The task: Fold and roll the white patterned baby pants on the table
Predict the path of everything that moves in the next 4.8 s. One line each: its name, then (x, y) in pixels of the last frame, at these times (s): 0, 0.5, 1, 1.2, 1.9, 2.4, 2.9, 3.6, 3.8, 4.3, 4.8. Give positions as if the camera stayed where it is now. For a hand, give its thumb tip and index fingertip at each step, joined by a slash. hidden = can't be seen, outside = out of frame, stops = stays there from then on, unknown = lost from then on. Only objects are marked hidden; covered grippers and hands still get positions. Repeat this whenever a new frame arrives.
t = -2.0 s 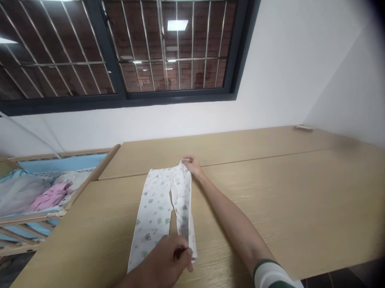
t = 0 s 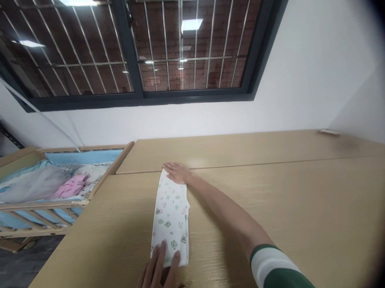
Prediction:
white patterned baby pants: (171, 214) (175, 224) (176, 220) (175, 213) (180, 199) (173, 195) (173, 195) (172, 191) (172, 188) (172, 183) (174, 180)
right hand: (167, 175)/(163, 167) outside/(180, 287) (197, 261)/(188, 261) (181, 199)/(176, 198) (173, 177)/(173, 166) (160, 212)/(152, 200) (163, 184)/(159, 173) (183, 199)/(179, 196) (181, 185)/(181, 185) (180, 175)/(182, 175) (171, 193)/(165, 179)

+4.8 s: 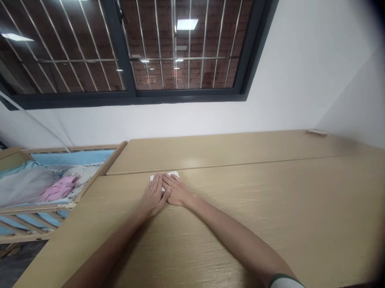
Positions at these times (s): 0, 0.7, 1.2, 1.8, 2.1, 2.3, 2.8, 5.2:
white patterned baby pants: (164, 180) (162, 184) (164, 181) (166, 190) (164, 190) (164, 188) (164, 188) outside
left hand: (170, 191)/(164, 175) (163, 193)/(160, 179) (153, 187)/(158, 181) (158, 196)/(157, 190) (173, 204)/(171, 193) (180, 216)/(178, 211) (170, 203)/(168, 195) unknown
right hand: (162, 193)/(157, 179) (165, 193)/(166, 173) (174, 183)/(167, 174) (168, 176)/(169, 169) (160, 181)/(155, 174) (157, 200)/(148, 194) (165, 181)/(162, 171) (183, 211)/(176, 200)

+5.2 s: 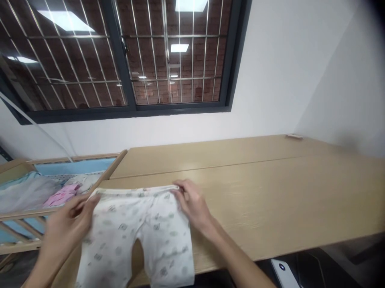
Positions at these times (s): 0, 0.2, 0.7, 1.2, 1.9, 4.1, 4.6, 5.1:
white patterned baby pants: (138, 232) (162, 218) (170, 210) (171, 213) (170, 210) (164, 217) (167, 212) (166, 210)
right hand: (175, 191)/(170, 184) (183, 169)/(180, 169) (185, 169)/(183, 169) (185, 169)/(184, 170) (184, 170)/(184, 166) (156, 180)/(152, 173) (174, 268)/(163, 256) (180, 234)/(170, 235)

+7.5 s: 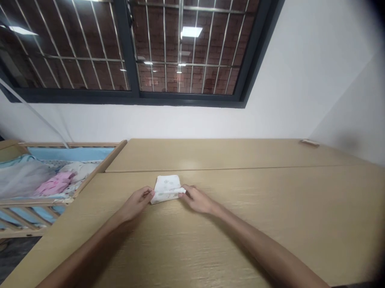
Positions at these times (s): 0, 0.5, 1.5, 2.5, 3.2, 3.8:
left hand: (155, 194)/(155, 201) (159, 179)/(157, 175) (166, 196)/(163, 181) (163, 191)/(159, 183) (180, 214)/(179, 207) (176, 206)/(174, 192)
right hand: (180, 197)/(176, 195) (178, 180)/(180, 177) (175, 194)/(174, 175) (171, 174)/(175, 163) (160, 202)/(151, 194) (171, 178)/(167, 169)

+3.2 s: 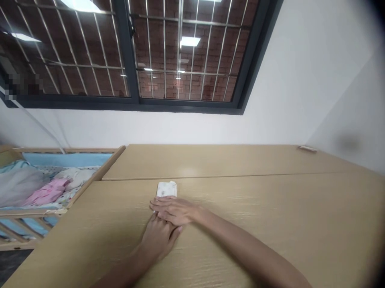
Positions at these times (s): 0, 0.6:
left hand: (179, 226)/(178, 217) (175, 217)/(173, 202)
right hand: (158, 214)/(149, 205) (170, 187)/(166, 176)

